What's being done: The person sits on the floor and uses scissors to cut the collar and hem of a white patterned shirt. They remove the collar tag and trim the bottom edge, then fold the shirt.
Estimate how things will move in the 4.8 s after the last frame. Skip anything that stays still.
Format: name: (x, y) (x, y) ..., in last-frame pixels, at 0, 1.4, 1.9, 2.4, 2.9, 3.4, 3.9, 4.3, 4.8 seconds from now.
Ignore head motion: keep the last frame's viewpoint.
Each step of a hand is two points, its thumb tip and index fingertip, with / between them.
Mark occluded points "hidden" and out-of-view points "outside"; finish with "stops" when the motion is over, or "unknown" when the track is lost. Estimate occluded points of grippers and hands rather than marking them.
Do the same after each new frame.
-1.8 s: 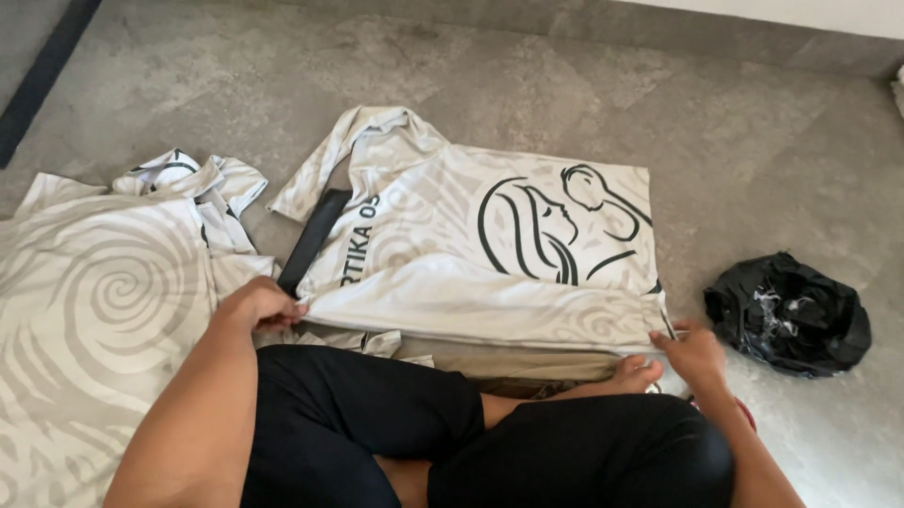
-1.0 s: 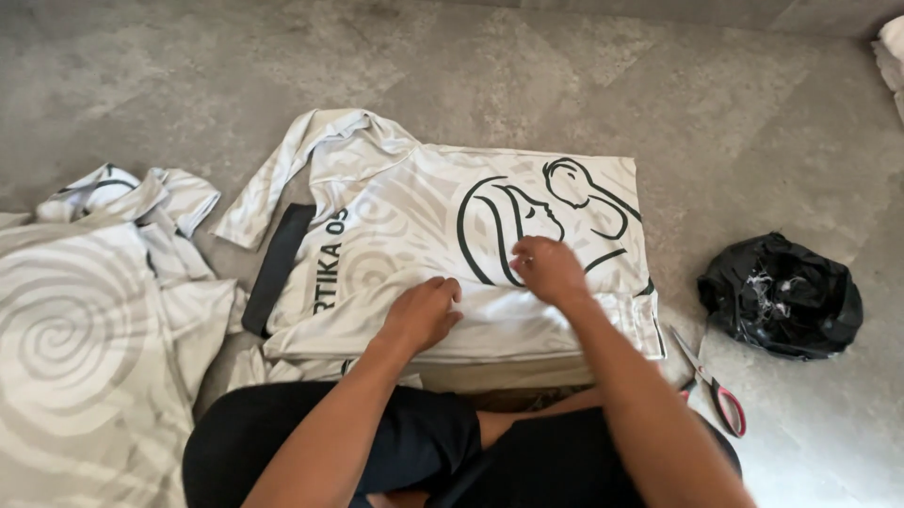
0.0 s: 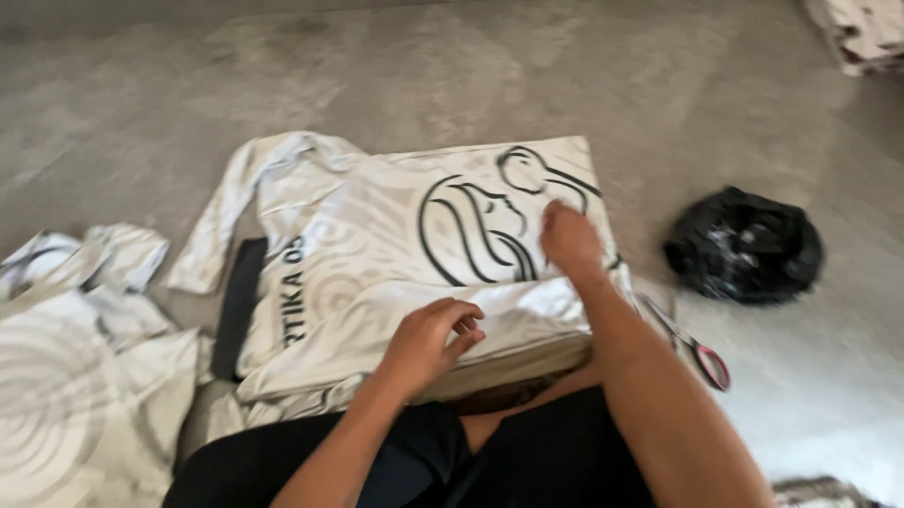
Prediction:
white long-sleeved shirt with mother-and-child print and black collar: (417, 261) (417, 261) (417, 261) (428, 256) (423, 257) (423, 279) (442, 279) (446, 284) (448, 285)
right hand: (552, 228)/(549, 225) (537, 249)/(530, 237) (525, 210)/(522, 192) (552, 155)/(545, 130) (567, 138)/(565, 134) (581, 209)/(582, 204) (571, 215)/(588, 206) (602, 209)/(615, 198) (592, 213)/(606, 197)

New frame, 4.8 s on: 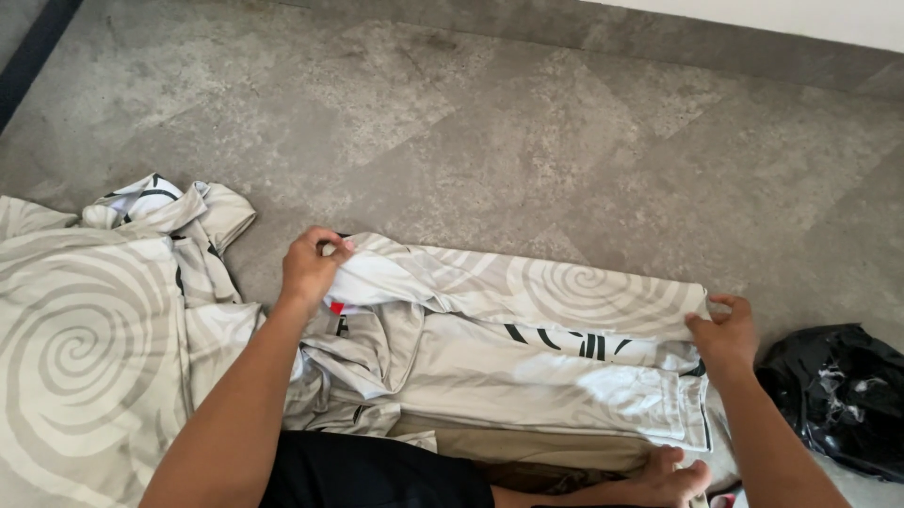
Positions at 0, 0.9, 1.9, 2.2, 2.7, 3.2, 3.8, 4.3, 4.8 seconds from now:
left hand: (352, 244)/(342, 244) (357, 270)/(339, 251) (330, 239)/(334, 225) (330, 229)/(331, 219) (340, 239)/(323, 228) (329, 244)/(345, 231) (350, 230)/(351, 226) (333, 224)/(331, 225) (310, 237)/(309, 234)
right hand: (691, 315)/(712, 302) (694, 313)/(717, 293) (690, 307)/(687, 287) (698, 311)/(693, 288) (689, 313)/(690, 280) (692, 322)/(687, 288) (700, 292)/(708, 281) (694, 303)/(714, 286) (656, 305)/(674, 282)

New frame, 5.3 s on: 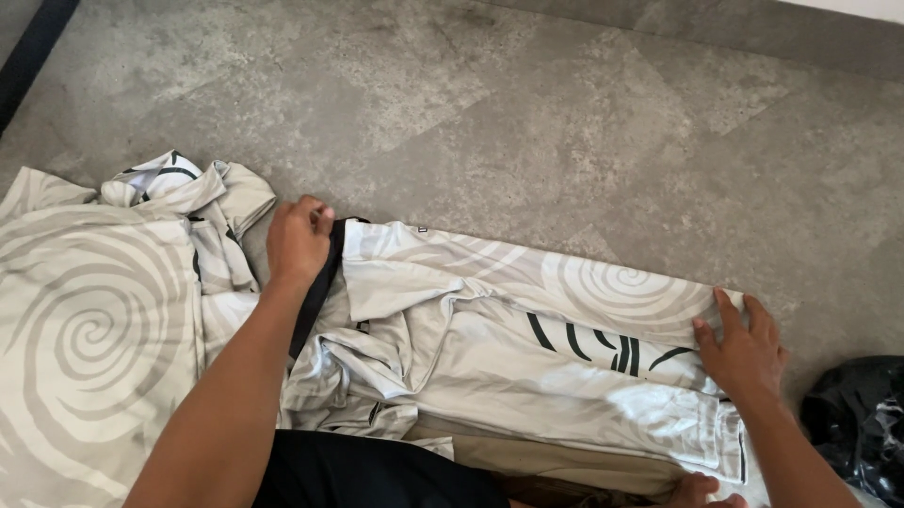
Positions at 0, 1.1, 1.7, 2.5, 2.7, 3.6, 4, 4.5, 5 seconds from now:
left hand: (328, 211)/(323, 212) (368, 229)/(367, 211) (372, 250)/(376, 229) (368, 255)/(381, 216) (367, 259)/(379, 218) (370, 249)/(370, 216) (370, 249)/(375, 216) (355, 225)/(353, 208) (358, 219)/(349, 213)
right hand: (699, 319)/(720, 293) (769, 328)/(747, 308) (731, 331)/(785, 322) (734, 341)/(758, 355) (733, 352)/(758, 377) (746, 335)/(748, 304) (742, 330)/(738, 310) (736, 341)/(742, 316) (700, 329)/(718, 295)

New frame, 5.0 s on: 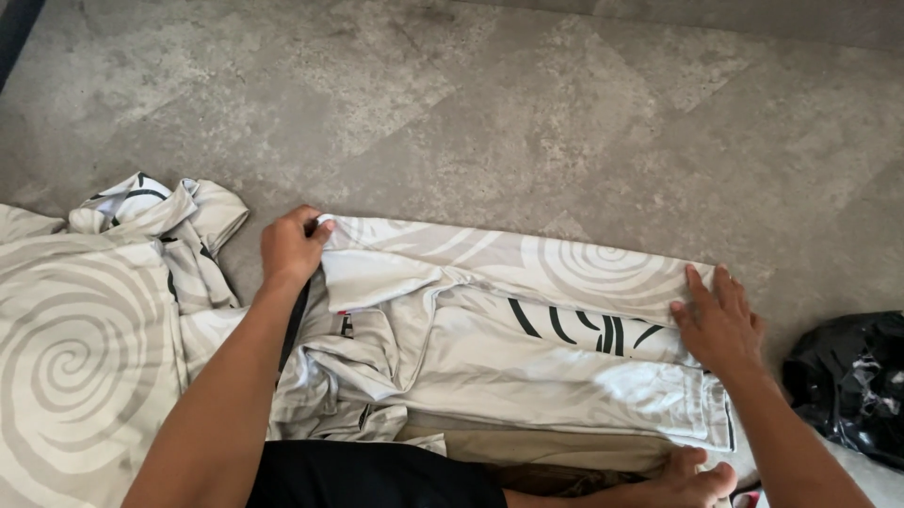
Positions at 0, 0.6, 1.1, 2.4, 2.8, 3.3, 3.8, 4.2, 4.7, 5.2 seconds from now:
white long-sleeved shirt with mother-and-child print and black collar: (514, 330) (515, 329) (515, 328) (523, 331) (524, 331) (519, 326) (513, 329) (510, 330) (511, 352) (508, 328)
left hand: (332, 224)/(323, 220) (332, 211)/(326, 209) (341, 210)/(336, 214) (418, 267)/(397, 217) (419, 268)/(399, 216) (421, 272)/(402, 216) (373, 288)/(370, 271) (317, 354)/(314, 335) (426, 390)/(432, 342) (366, 319)/(386, 295)
right hand: (676, 303)/(692, 269) (673, 300)/(693, 269) (662, 293)/(696, 264) (624, 302)/(637, 260) (639, 303)/(660, 263) (652, 302)/(674, 265) (640, 345)/(664, 294) (529, 441)/(532, 368) (405, 480)/(429, 391) (521, 376)/(519, 330)

